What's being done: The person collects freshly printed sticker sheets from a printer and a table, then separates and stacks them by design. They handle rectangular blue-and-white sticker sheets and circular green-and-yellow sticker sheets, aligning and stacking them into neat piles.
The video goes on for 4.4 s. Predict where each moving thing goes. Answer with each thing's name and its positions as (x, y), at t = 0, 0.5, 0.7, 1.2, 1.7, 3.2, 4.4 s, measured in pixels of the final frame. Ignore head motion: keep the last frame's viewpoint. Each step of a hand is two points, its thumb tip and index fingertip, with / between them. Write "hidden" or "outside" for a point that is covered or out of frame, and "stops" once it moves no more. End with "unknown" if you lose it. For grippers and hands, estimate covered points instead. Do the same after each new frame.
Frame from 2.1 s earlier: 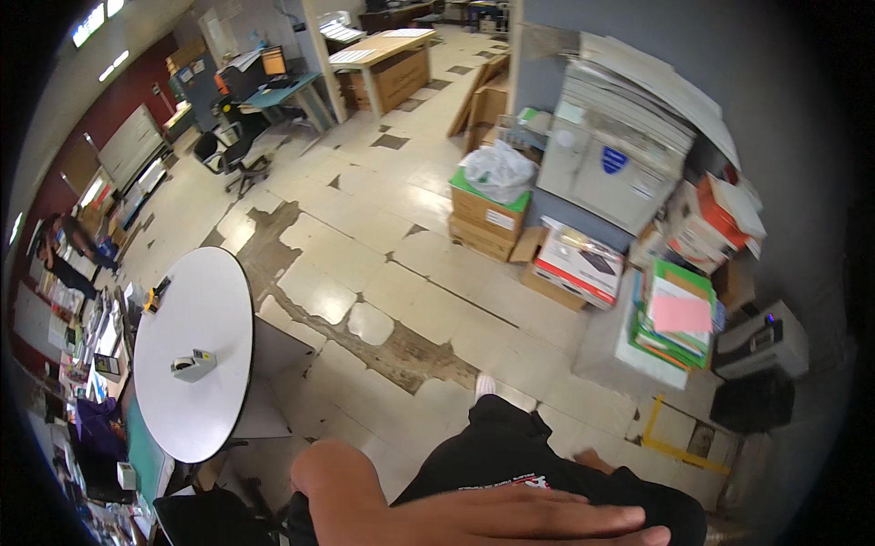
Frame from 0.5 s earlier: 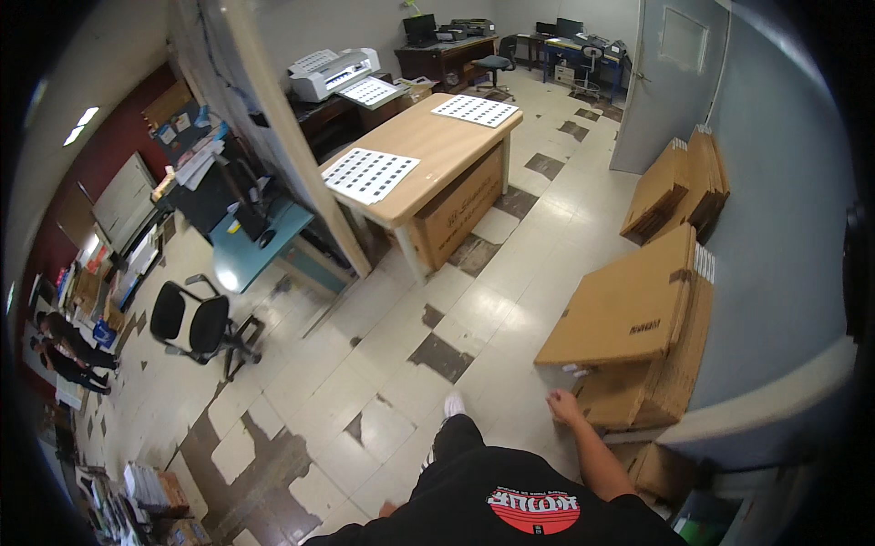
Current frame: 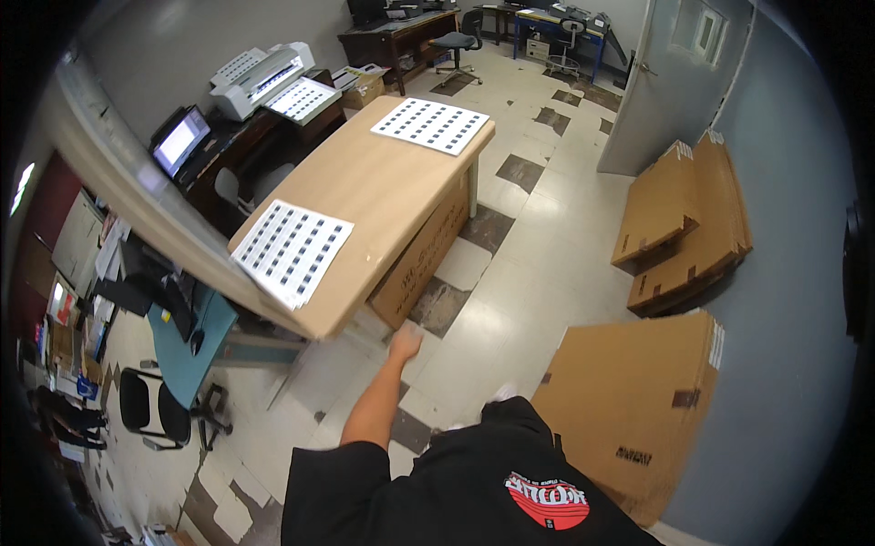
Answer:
stack of blue-and-white sticker sheets: (301, 100) (301, 100) (301, 100) (301, 100) (301, 100) (337, 160) (374, 78)
left hand: (421, 337)/(411, 330) (424, 295)/(402, 295) (403, 303)/(386, 315) (407, 421)/(387, 439) (436, 373)/(410, 384) (590, 409)/(601, 423) (421, 285)/(417, 287)
right hand: (573, 477)/(572, 485) (592, 361)/(590, 367) (610, 291)/(607, 297) (659, 391)/(661, 398) (564, 126)/(562, 129) (424, 284)/(428, 283) (414, 221)/(411, 234)

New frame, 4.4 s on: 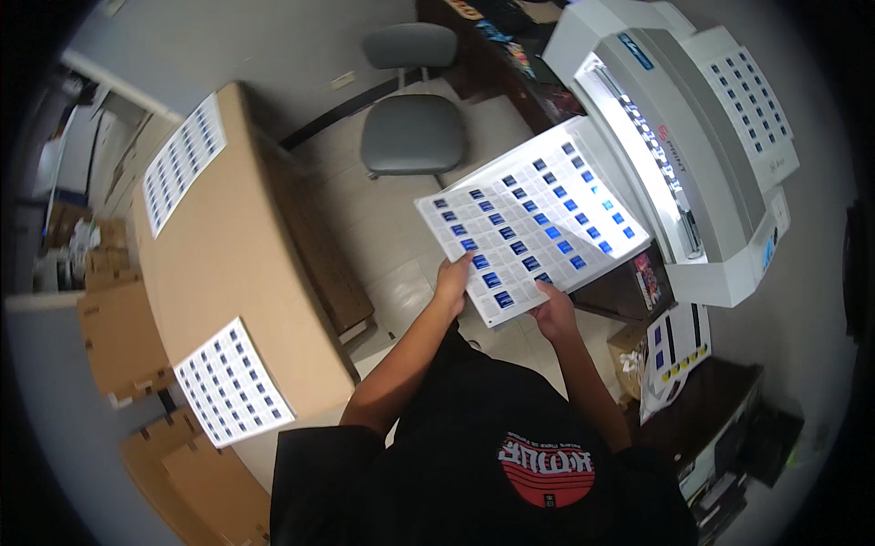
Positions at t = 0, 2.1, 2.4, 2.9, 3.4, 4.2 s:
stack of blue-and-white sticker sheets: (533, 225) (392, 272) (372, 338) (323, 292) (312, 269) (312, 263)
left hand: (470, 252)/(475, 249) (267, 337)/(268, 307) (259, 339)/(265, 313) (231, 322)/(258, 299) (227, 316)/(256, 294) (223, 318)/(254, 290)

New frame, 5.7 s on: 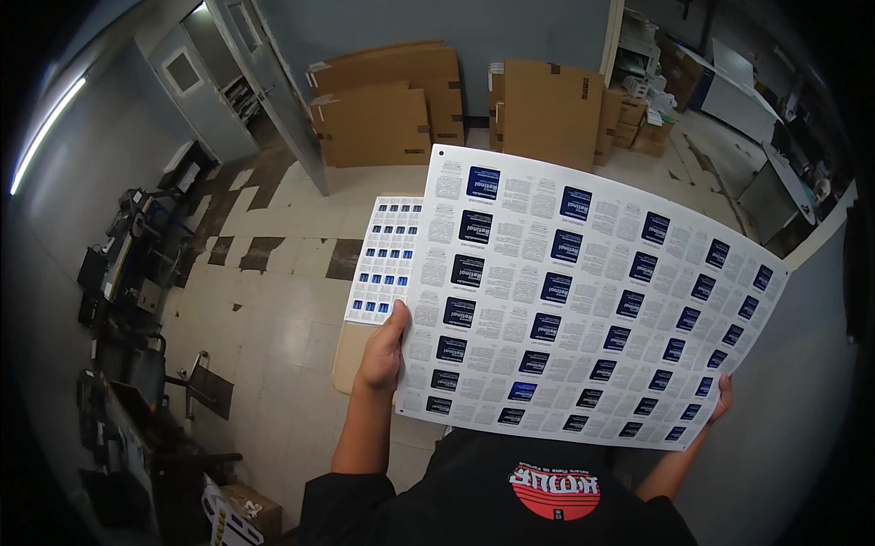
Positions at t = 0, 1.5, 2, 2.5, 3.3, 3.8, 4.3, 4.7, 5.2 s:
stack of blue-and-white sticker sheets: (581, 303) (605, 314) (602, 305) (605, 303) (541, 320) (524, 350) (509, 317) (520, 315) (505, 315)
left hand: (395, 299)/(424, 283) (400, 294)/(440, 280) (396, 298)/(429, 281) (396, 298)/(423, 280) (453, 311)/(460, 312) (448, 344)/(453, 346) (477, 370)/(483, 370) (506, 380)/(513, 384) (494, 383)/(494, 382)
right hand: (723, 375)/(718, 339) (728, 358)/(719, 322) (723, 352)/(711, 318) (724, 350)/(713, 317) (618, 339)/(614, 330) (590, 363)/(588, 364) (582, 348)/(582, 348) (548, 389)/(546, 388) (533, 389)/(535, 388)

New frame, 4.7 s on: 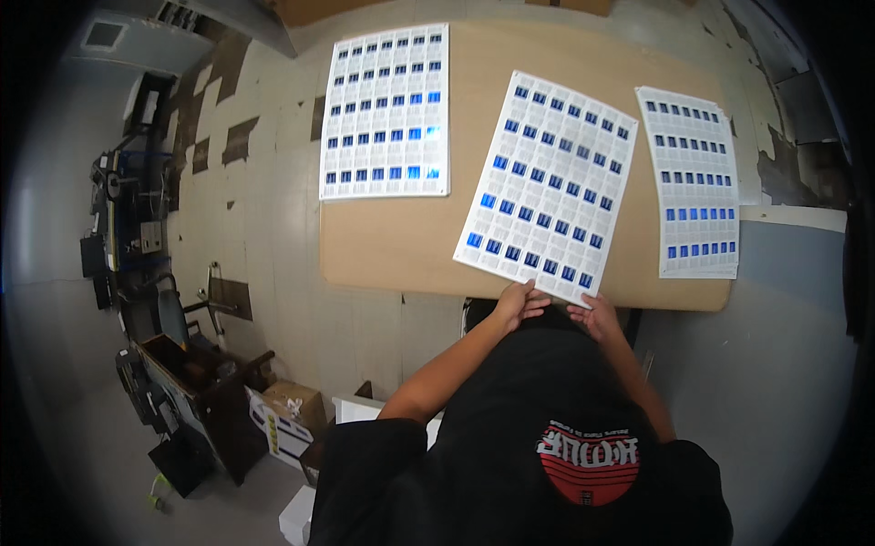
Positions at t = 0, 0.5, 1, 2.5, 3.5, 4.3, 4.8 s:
stack of blue-and-white sticker sheets: (550, 187) (531, 183) (535, 192) (573, 188) (579, 188) (575, 186) (566, 185)
left hand: (531, 280)/(539, 283) (516, 282)/(515, 279) (549, 284)/(558, 269) (579, 288)/(587, 279) (591, 279)/(589, 273) (572, 266)/(572, 270) (580, 285)/(579, 273)
right hand: (584, 293)/(580, 289) (564, 285)/(566, 282) (569, 287)/(578, 278) (606, 289)/(602, 291) (598, 278)/(595, 276) (600, 286)/(600, 286) (597, 291)/(593, 290)

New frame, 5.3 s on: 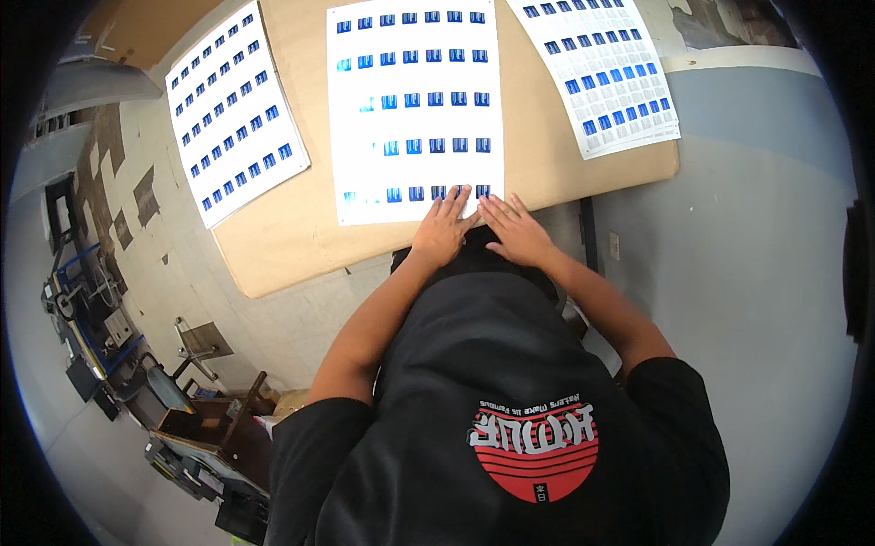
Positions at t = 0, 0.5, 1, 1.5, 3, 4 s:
stack of blue-and-white sticker sheets: (416, 105) (417, 103) (413, 96) (435, 16) stops
single blue-and-white sticker sheet: hidden hidden hidden (410, 84) (364, 134) (362, 150)
left hand: (465, 236)/(480, 208) (460, 233)/(476, 207) (459, 219)/(458, 196) (425, 209)/(432, 189) (449, 66)/(438, 52) (439, 101)/(443, 94)
right hand: (491, 243)/(484, 205) (506, 251)/(493, 214) (515, 140)/(516, 138) (498, 24)/(497, 35) (462, 53)/(458, 59) (491, 67)/(482, 70)

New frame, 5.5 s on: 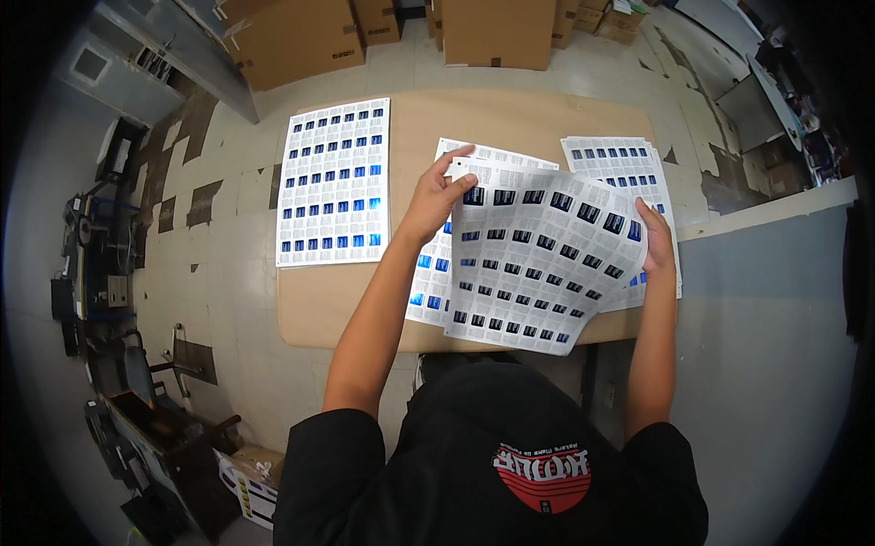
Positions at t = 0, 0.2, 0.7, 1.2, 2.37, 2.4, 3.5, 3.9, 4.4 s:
single blue-and-white sticker sheet: (536, 257) (533, 256) (535, 268) (540, 245) (543, 279) (542, 281) (554, 241) (550, 240) (551, 252)
left hand: (478, 180)/(476, 153) (468, 174)/(461, 140) (426, 158)/(436, 144) (446, 253)/(440, 189) (445, 268)/(442, 252) (445, 268)/(442, 253) (468, 266)/(492, 242) (463, 270)/(485, 247) (464, 279)/(481, 261)
right hand: (642, 201)/(626, 194) (648, 208)/(641, 192) (655, 258)/(658, 231) (665, 241)/(658, 225) (643, 283)/(642, 263) (643, 283)/(642, 264) (503, 290)/(508, 271) (501, 289)/(508, 280) (502, 298)/(515, 293)

